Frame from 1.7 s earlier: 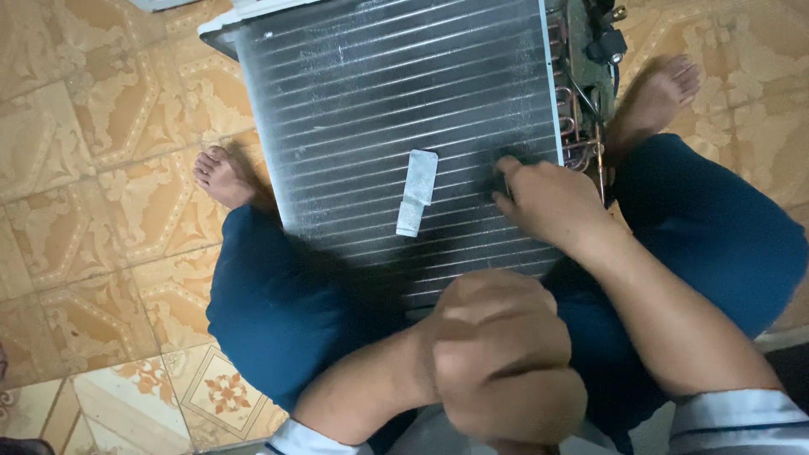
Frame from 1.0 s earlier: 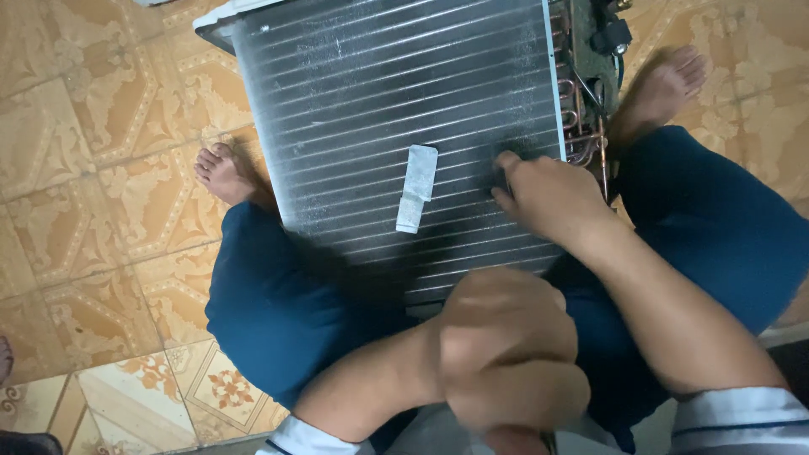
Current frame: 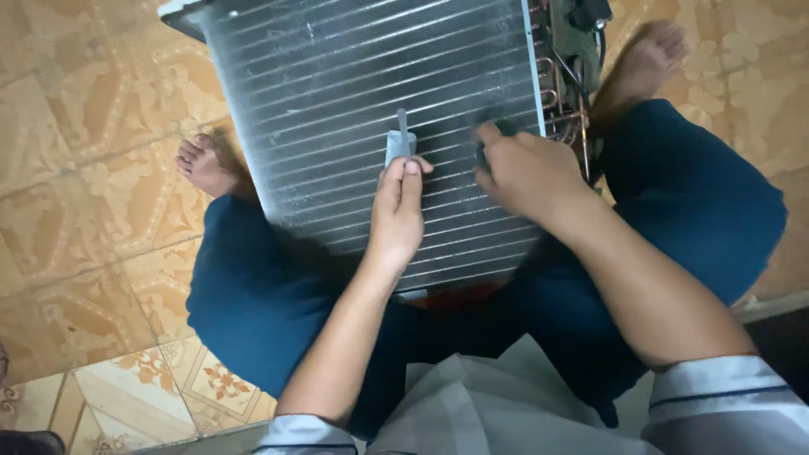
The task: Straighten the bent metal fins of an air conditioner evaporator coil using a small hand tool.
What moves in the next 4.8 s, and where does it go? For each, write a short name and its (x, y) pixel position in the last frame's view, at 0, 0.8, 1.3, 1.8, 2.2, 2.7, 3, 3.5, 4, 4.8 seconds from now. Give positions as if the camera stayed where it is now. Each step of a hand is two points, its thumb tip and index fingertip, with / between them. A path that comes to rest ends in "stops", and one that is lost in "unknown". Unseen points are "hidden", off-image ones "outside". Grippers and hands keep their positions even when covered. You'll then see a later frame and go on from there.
thin metal blade tool: (404, 136) (446, 155) stops
left hand: (413, 168)/(432, 171) (456, 162)/(470, 151) (455, 164)/(470, 150) (452, 162)/(470, 149) (456, 161)/(473, 151) (453, 162)/(467, 147) stops
right hand: (482, 172)/(487, 135) (502, 156)/(504, 130) (500, 150)/(502, 131) (501, 147)/(503, 128) (504, 143)/(504, 126) (505, 147)/(505, 125) (504, 142)/(501, 122) (507, 141)/(505, 125) (504, 141)/(504, 120) (500, 137)/(500, 116)

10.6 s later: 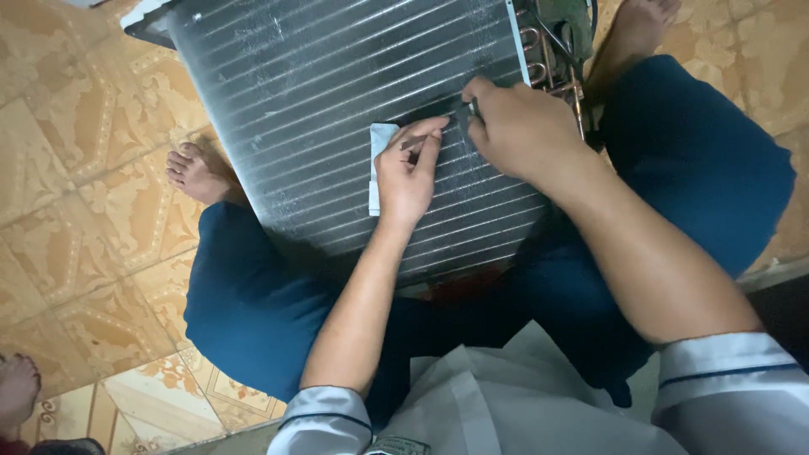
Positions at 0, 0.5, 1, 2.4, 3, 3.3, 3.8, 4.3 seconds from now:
thin metal blade tool: (425, 138) (424, 139) (423, 140) (414, 136) stops

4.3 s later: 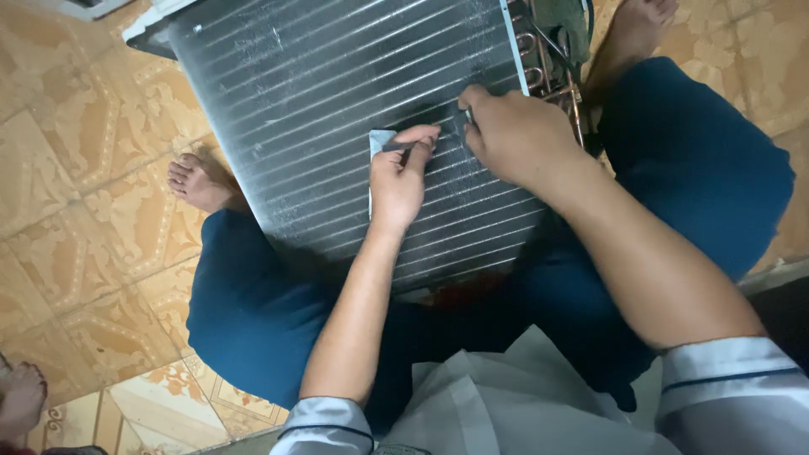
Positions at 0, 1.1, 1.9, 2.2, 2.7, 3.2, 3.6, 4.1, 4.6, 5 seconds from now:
left hand: (423, 145)/(437, 134) (425, 144)/(438, 130) (435, 150)/(437, 146) (443, 154)/(447, 141) (438, 157)/(445, 140) (440, 153)/(446, 141) (443, 158)/(451, 145) (441, 159)/(451, 145) (442, 162)/(451, 144) (440, 154)/(450, 144)

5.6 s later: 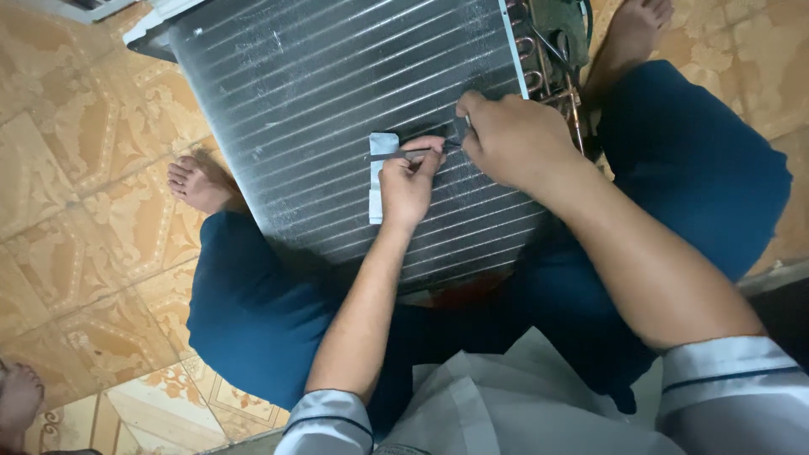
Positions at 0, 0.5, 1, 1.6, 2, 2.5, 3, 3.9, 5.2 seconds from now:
thin metal blade tool: (404, 154) (406, 154) (409, 157) (406, 160) (404, 156) (429, 150) (433, 151) (430, 158) (430, 159)
dark flat fin comb: (461, 130) (461, 133) (462, 131) (462, 133) (462, 130) (487, 134) (483, 146) (477, 154) (475, 154)
left hand: (436, 153)/(443, 146) (441, 159)/(449, 150) (440, 158)/(450, 148) (443, 160)/(448, 148) (441, 160)/(445, 148) (442, 198)/(441, 191) (442, 175)/(447, 167) (450, 175)/(459, 163) (452, 177)/(462, 167)
right hand: (472, 130)/(471, 111) (472, 134)/(474, 115) (471, 127)/(473, 113) (474, 132)/(474, 114) (474, 132)/(475, 113) (494, 140)/(494, 122) (504, 122)/(514, 108) (500, 138)/(514, 151) (496, 144)/(511, 157)

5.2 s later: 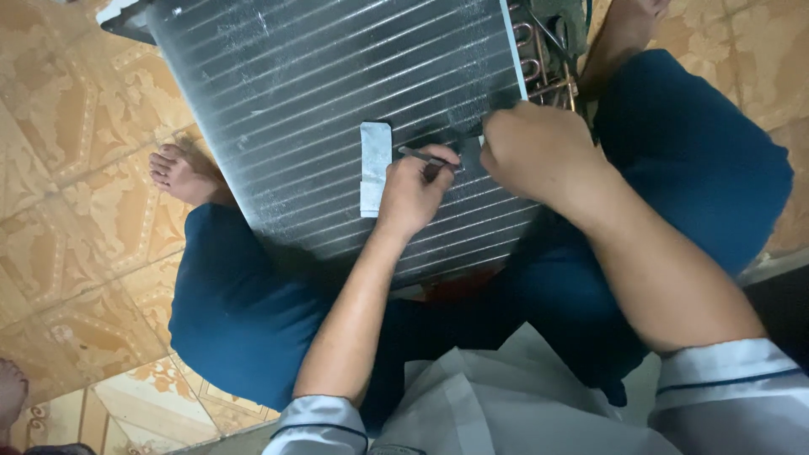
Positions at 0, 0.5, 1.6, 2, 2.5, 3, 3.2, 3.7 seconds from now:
thin metal blade tool: (426, 157) (427, 157) (418, 154) (419, 154) (418, 150) stops
left hand: (448, 175)/(458, 165) (446, 176)/(457, 166) (445, 171)/(456, 161) (443, 170)/(454, 160) (443, 167)/(453, 160) (437, 164)/(450, 158) stops
right hand: (495, 143)/(509, 156) (486, 148)/(499, 165) (488, 139)/(502, 154) (487, 132)/(497, 150) (483, 131)/(496, 154) (491, 130)/(496, 149) (490, 138)/(492, 132) (489, 135)/(492, 134)

